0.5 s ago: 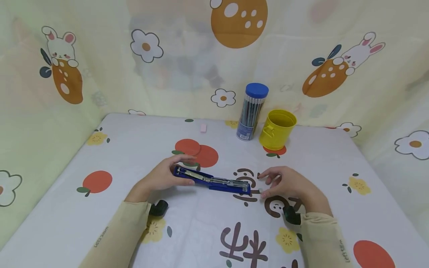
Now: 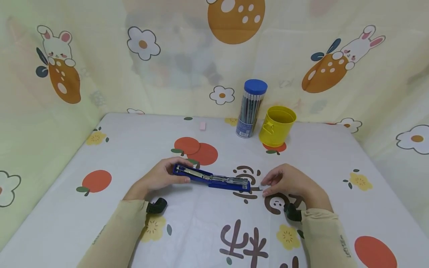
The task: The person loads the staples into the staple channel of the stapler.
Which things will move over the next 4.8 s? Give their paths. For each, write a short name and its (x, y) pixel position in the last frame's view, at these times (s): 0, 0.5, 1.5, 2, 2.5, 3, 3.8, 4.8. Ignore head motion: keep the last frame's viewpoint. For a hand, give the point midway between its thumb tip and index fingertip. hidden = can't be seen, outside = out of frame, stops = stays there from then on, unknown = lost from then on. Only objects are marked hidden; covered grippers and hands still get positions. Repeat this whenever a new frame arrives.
strip of staples: (256, 189) (256, 189) (256, 188) (256, 188) (250, 178) (233, 178) stops
right hand: (266, 187) (267, 187) (266, 188) (265, 187) (259, 178) (244, 177) stops

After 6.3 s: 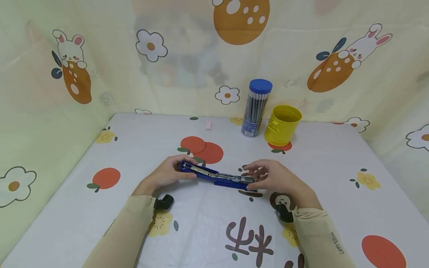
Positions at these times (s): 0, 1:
blue stapler: (217, 178) (229, 177)
left hand: (204, 169) (227, 161)

